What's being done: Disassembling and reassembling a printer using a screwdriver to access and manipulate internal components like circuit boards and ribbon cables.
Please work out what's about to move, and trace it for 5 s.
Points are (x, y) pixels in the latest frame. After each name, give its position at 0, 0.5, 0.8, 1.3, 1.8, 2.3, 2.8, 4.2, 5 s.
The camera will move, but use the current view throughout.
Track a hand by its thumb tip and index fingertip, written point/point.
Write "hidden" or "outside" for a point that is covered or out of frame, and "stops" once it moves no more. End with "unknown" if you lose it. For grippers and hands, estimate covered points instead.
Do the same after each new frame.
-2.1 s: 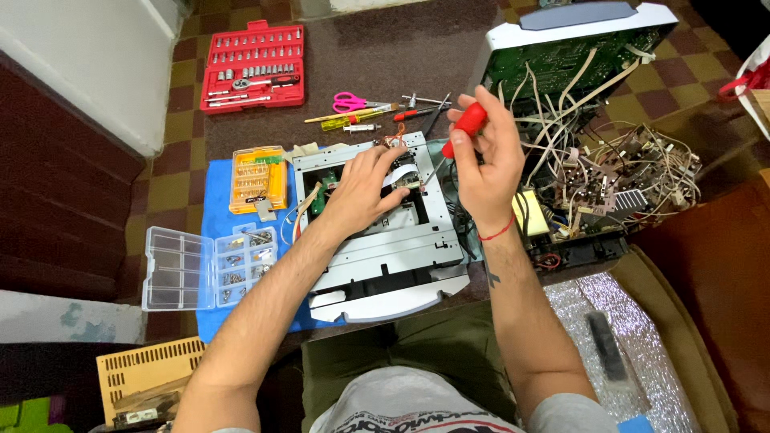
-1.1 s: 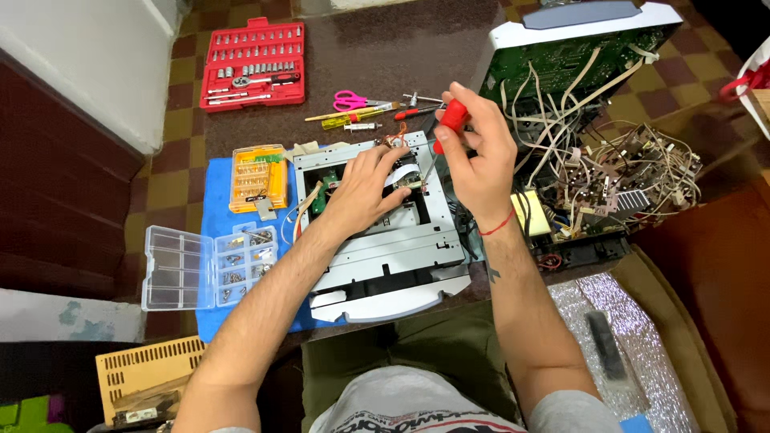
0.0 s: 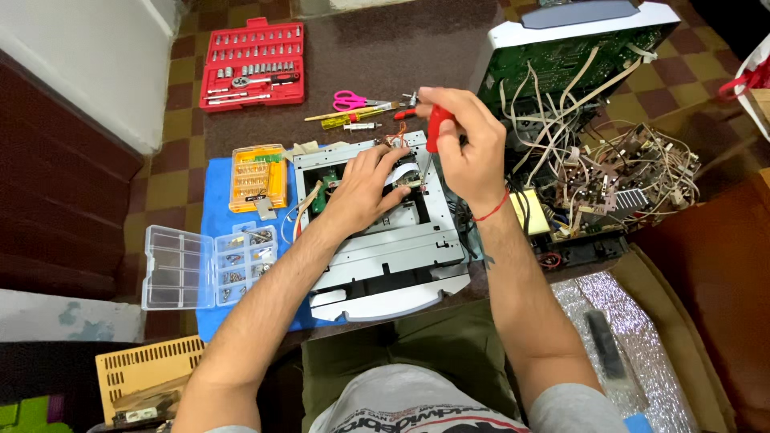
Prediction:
red-handled screwdriver: (434, 136) (431, 126) (431, 131) (430, 124) (431, 122) (436, 119) (432, 123) (465, 130) (476, 134)
left hand: (406, 188)/(407, 151) (407, 187)/(408, 151) (407, 187)/(407, 151) (407, 188)/(406, 152) (407, 188)/(407, 152) (408, 187)/(407, 151) (406, 189)/(407, 152) (419, 186)/(406, 147) (422, 188)/(405, 147)
right hand: (450, 121)/(424, 96) (405, 125)/(414, 90) (443, 127)/(419, 84) (421, 124)/(416, 86) (414, 123)/(424, 80) (434, 121)/(431, 80) (440, 121)/(425, 77) (476, 116)/(486, 81) (487, 123)/(502, 89)

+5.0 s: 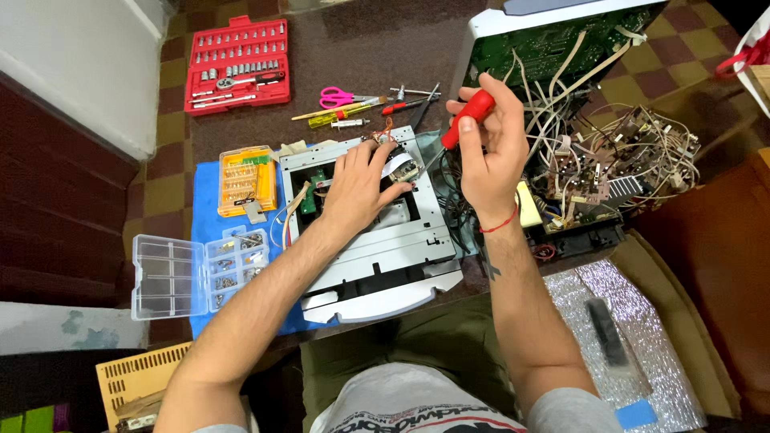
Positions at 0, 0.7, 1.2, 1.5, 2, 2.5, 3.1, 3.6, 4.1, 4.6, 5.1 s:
red-handled screwdriver: (457, 130) (448, 164) (450, 181) (453, 179) (448, 179) (442, 178) (437, 177) (440, 167) (445, 164) (456, 164) (441, 170)
left hand: (411, 186)/(391, 144) (368, 202)/(368, 198) (373, 207)/(377, 210) (380, 206)/(385, 196) (379, 209)/(383, 198) (380, 204)/(383, 194) (383, 210)/(386, 202) (385, 203)/(391, 192) (393, 204)/(399, 195) (383, 200)/(393, 191) (385, 204)/(390, 187)
right hand: (468, 118)/(481, 82) (456, 157)/(481, 123) (465, 177)/(494, 154) (481, 174)/(516, 151) (477, 172)/(513, 146) (459, 175)/(502, 140) (425, 184)/(484, 141) (438, 171)/(493, 124) (440, 170)/(469, 137) (454, 166)/(486, 137) (435, 174)/(463, 146)

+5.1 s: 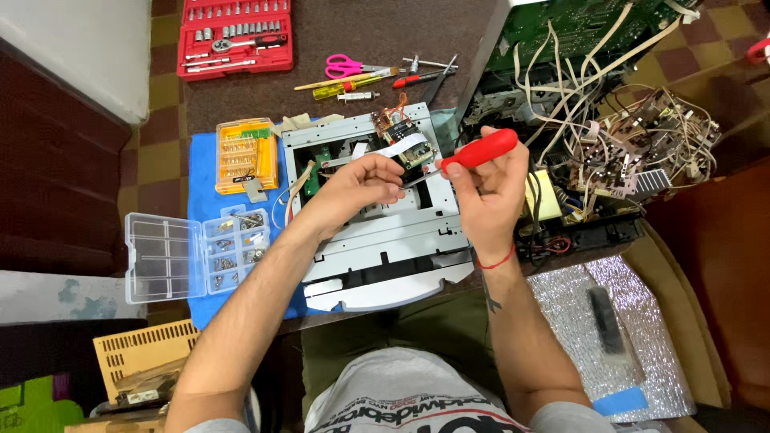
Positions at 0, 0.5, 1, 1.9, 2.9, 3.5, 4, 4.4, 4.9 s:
red-handled screwdriver: (461, 160) (493, 138) (484, 116) (486, 99) (493, 147) (431, 193) (402, 218) (400, 215) (395, 225)
left hand: (396, 193)/(402, 174) (382, 198)/(385, 195) (375, 200)/(385, 199) (419, 163)/(420, 149) (410, 125)/(418, 122) (391, 201)/(393, 201) (367, 230)/(369, 227) (365, 228)/(370, 217) (358, 229)/(361, 228)
right hand: (454, 164)/(487, 134) (490, 139)/(532, 106) (475, 119)/(522, 73) (477, 102)/(507, 63) (490, 145)/(521, 123) (444, 200)/(461, 173) (419, 219)/(418, 199) (419, 219)/(416, 195) (414, 228)/(412, 211)

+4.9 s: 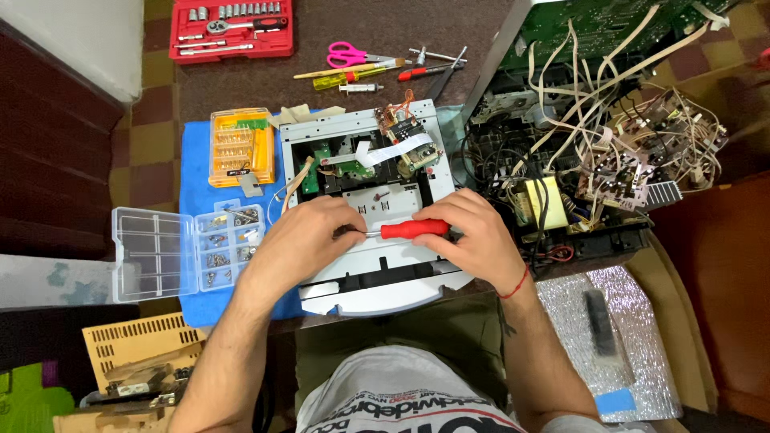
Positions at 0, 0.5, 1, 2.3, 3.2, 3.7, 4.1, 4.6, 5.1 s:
red-handled screwdriver: (396, 231) (398, 247) stops
left hand: (357, 236)/(360, 234) (360, 258)/(363, 253) (361, 265)/(360, 249) (421, 170)/(420, 138) (421, 167)/(418, 138) (422, 165)/(418, 136) (425, 168)/(417, 138) (407, 181)/(418, 138) (408, 171)/(416, 137)
right hand: (415, 236)/(414, 219) (416, 255)/(415, 236) (414, 263)/(410, 231) (444, 155)/(441, 149) (447, 148)/(444, 147) (452, 142)/(447, 136) (453, 158)/(449, 154) (448, 158)/(444, 153) (448, 163)/(443, 155)

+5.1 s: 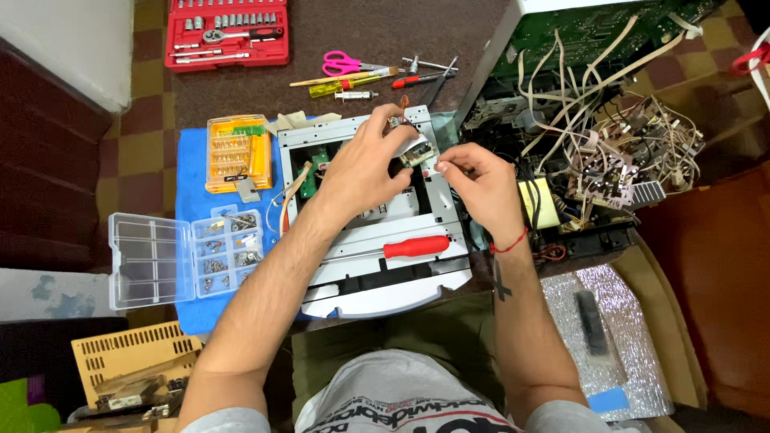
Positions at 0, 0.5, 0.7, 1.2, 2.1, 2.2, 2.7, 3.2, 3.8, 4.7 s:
left hand: (405, 173)/(412, 140) (404, 171)/(410, 139) (404, 175)/(409, 139) (402, 170)/(400, 138) (420, 167)/(417, 164) (420, 166)/(415, 164) (417, 165)/(412, 164) (415, 164)/(412, 161) (417, 168)/(414, 162) (425, 163)/(425, 156)
right hand: (444, 165)/(439, 157) (429, 167)/(426, 162) (439, 164)/(436, 159) (426, 170)/(426, 163) (431, 163)/(430, 160) (434, 164)/(428, 159) (438, 164)/(431, 157) (421, 177)/(429, 175) (442, 164)/(439, 162) (434, 165)/(440, 152)

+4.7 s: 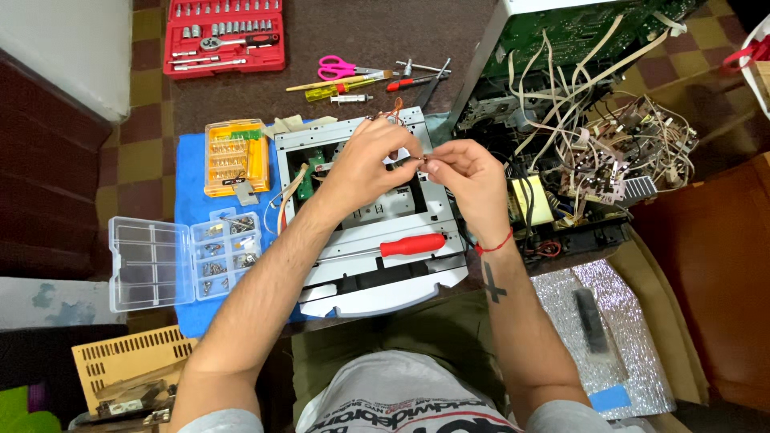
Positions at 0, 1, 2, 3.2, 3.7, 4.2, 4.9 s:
left hand: (419, 162)/(418, 155) (419, 166)/(420, 161) (424, 161)/(428, 153) (394, 183)/(397, 179) (400, 179)/(406, 181) (401, 177)/(416, 171) (402, 176)/(413, 171)
right hand: (428, 164)/(434, 152) (425, 168)/(434, 154) (427, 165)/(427, 156) (415, 156)/(421, 134) stops

